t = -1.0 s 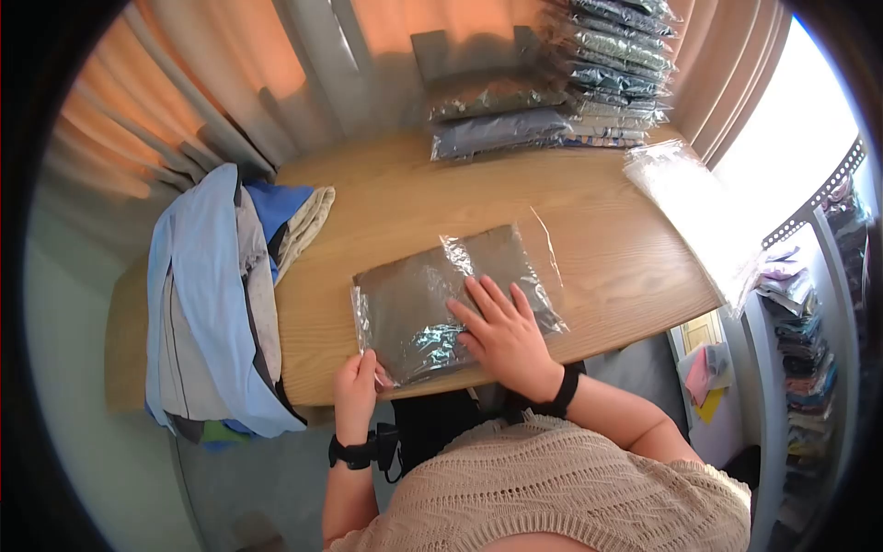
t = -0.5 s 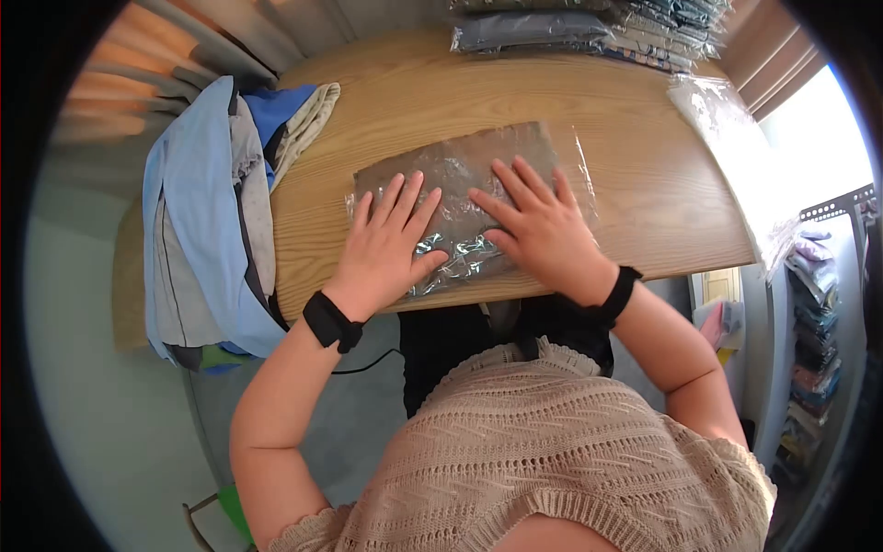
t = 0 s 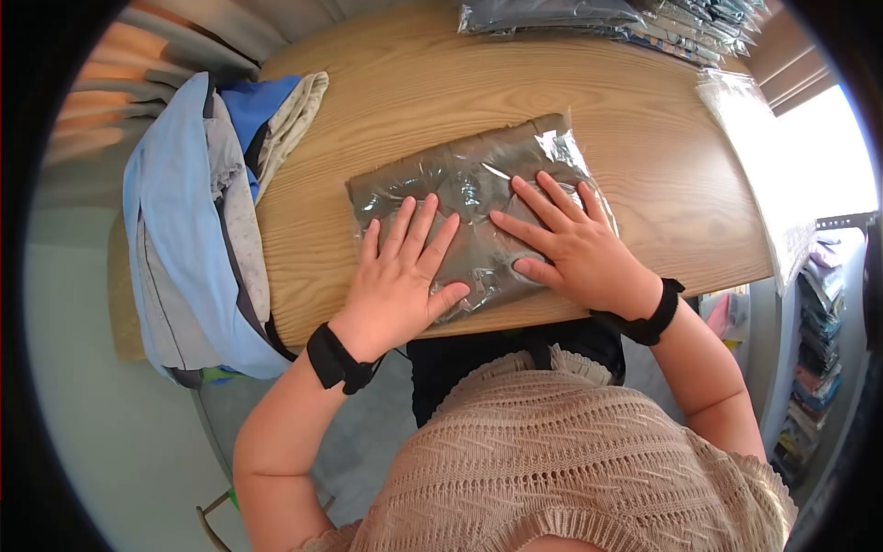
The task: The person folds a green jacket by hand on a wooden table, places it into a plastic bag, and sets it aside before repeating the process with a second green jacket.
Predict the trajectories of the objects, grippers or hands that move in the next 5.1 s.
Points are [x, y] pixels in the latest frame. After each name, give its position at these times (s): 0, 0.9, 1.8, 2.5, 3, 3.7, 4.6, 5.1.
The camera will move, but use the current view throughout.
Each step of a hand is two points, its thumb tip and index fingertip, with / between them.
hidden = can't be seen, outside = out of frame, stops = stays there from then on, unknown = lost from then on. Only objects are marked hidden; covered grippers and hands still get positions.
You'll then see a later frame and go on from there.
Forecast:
folded olive green jacket in clear plastic bag: [476, 218] [480, 224] [465, 202] [481, 216] [486, 219] [483, 220] [442, 180] [496, 196]
left hand: [461, 291]/[450, 219] [442, 280]/[444, 208] unknown
right hand: [518, 265]/[501, 215] [514, 255]/[501, 205] [509, 249]/[482, 196] [559, 209]/[520, 163] [600, 282]/[573, 235] [621, 302]/[594, 235] [567, 178]/[554, 164] [608, 153]/[596, 169]

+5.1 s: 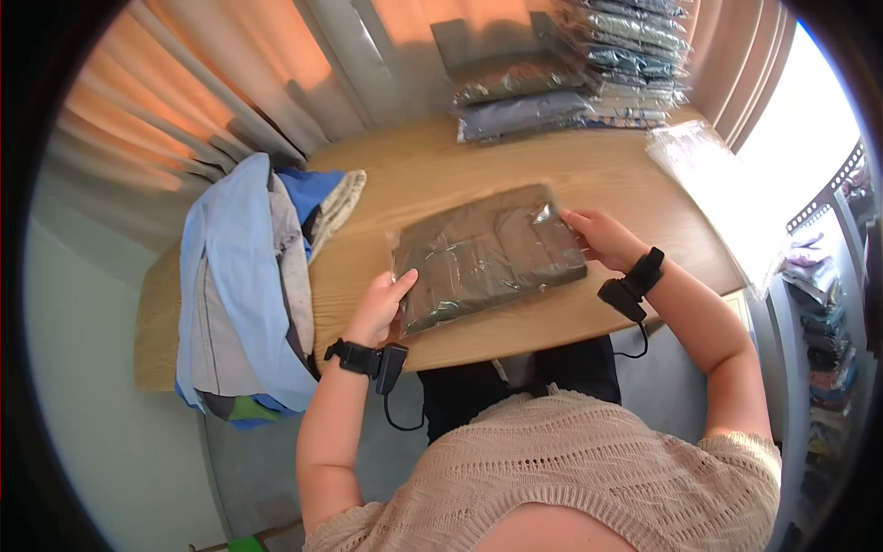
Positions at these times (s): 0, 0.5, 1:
left hand: [413, 271]/[419, 276] [421, 265]/[428, 275] [400, 297]/[424, 313]
right hand: [562, 216]/[558, 231] [540, 307]/[523, 308] [533, 241]/[520, 240]

